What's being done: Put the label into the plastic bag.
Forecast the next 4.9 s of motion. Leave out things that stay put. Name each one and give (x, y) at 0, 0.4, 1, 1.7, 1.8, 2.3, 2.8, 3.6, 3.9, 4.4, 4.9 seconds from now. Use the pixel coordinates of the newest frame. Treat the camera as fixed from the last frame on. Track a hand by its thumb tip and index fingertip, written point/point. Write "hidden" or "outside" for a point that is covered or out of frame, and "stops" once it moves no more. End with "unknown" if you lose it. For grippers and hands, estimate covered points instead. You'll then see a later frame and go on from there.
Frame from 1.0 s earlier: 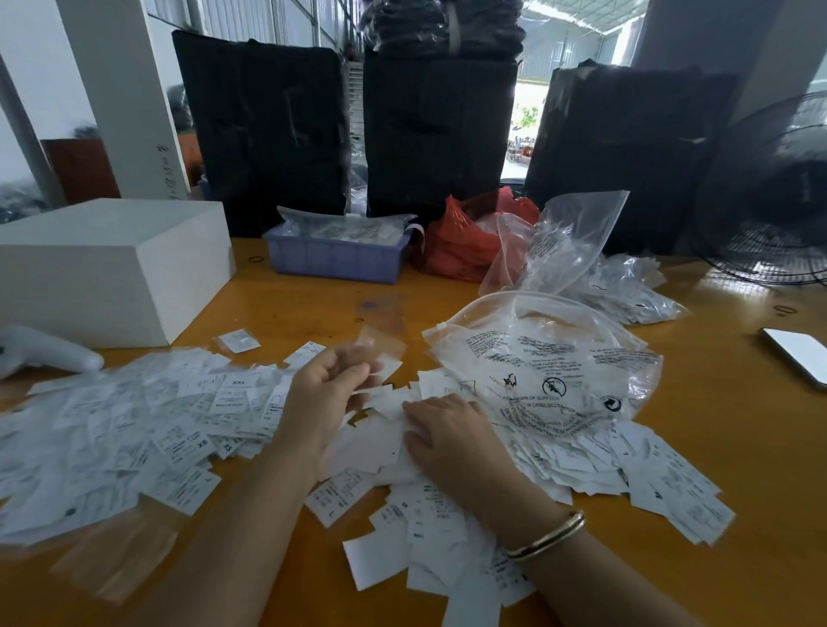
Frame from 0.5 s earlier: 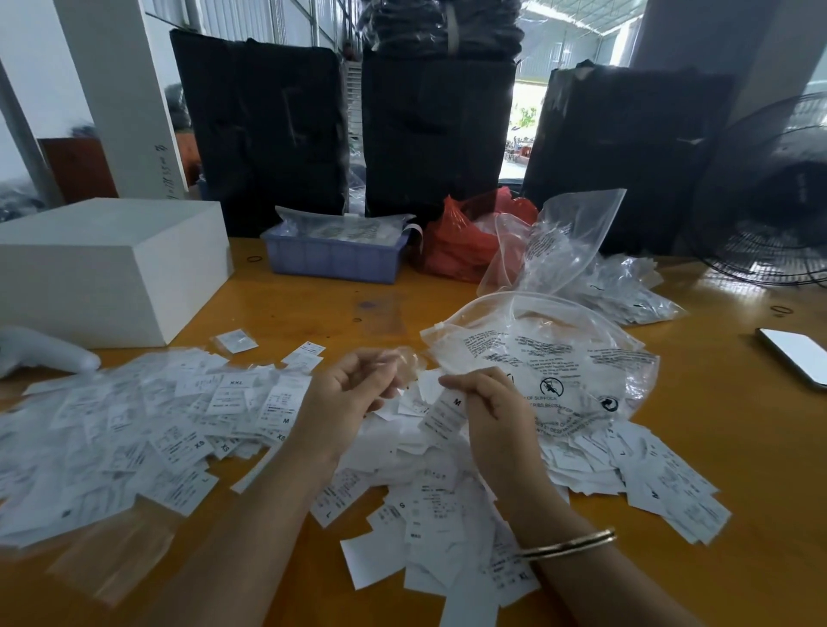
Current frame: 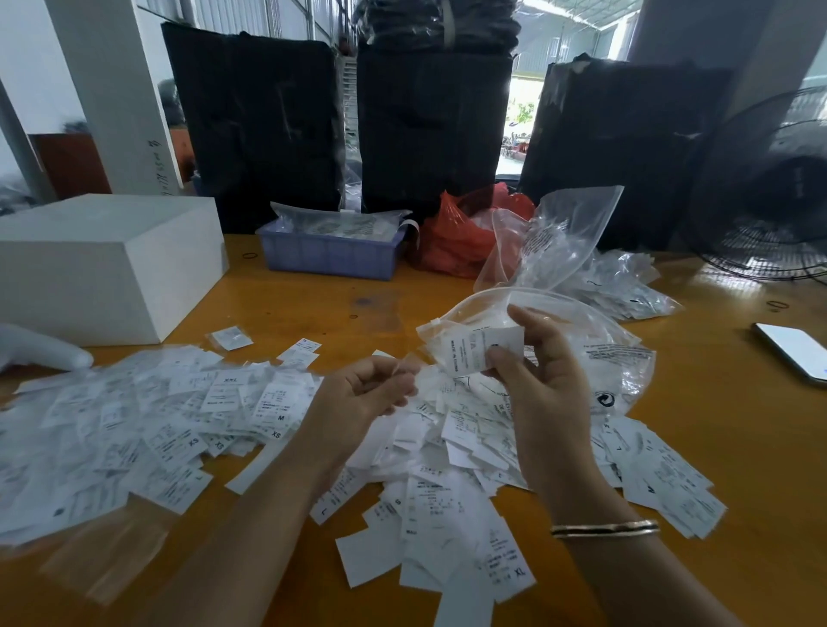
small clear plastic bag: (406, 371) (414, 384) (416, 385) (416, 385) (417, 389) (421, 392) (422, 408) (407, 407) (429, 406) (433, 408) (440, 409)
white printed label: (486, 349) (476, 349) (481, 345) (459, 370) (453, 379) (453, 386) (432, 406) (409, 407) (431, 406) (434, 410) (441, 410)
left hand: (411, 377)/(419, 370) (422, 383)/(429, 386) (413, 375)/(435, 380) (415, 378)/(425, 395) (420, 379)/(427, 389) (421, 390)/(423, 380) (435, 398)/(432, 379) (418, 378)/(413, 366) (416, 375)/(423, 382) (407, 371)/(416, 400) (436, 394)/(422, 394)
right hand: (488, 349)/(503, 312) (481, 348)/(491, 325) (487, 344)/(500, 316) (475, 363)/(461, 338) (467, 369)/(451, 342) (465, 378)/(459, 339) (437, 400)/(429, 357) (414, 403)/(401, 360) (449, 393)/(429, 375) (429, 402)/(437, 358) (436, 398)/(435, 359)

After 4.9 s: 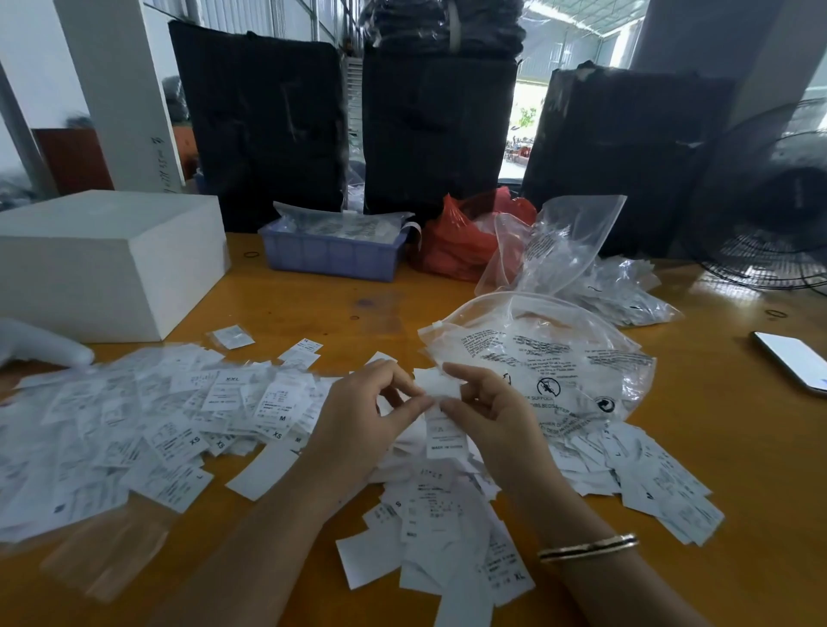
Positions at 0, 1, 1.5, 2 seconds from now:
small clear plastic bag: (442, 412) (441, 402) (415, 383) hidden
white printed label: (443, 414) (442, 403) (417, 384) hidden
left hand: (439, 398)/(424, 397) (419, 397)/(423, 406) (402, 372)/(396, 358) (250, 382)/(243, 353)
right hand: (438, 401)/(438, 363) (442, 409)/(436, 381) (429, 412)/(424, 384) (463, 403)/(451, 383)

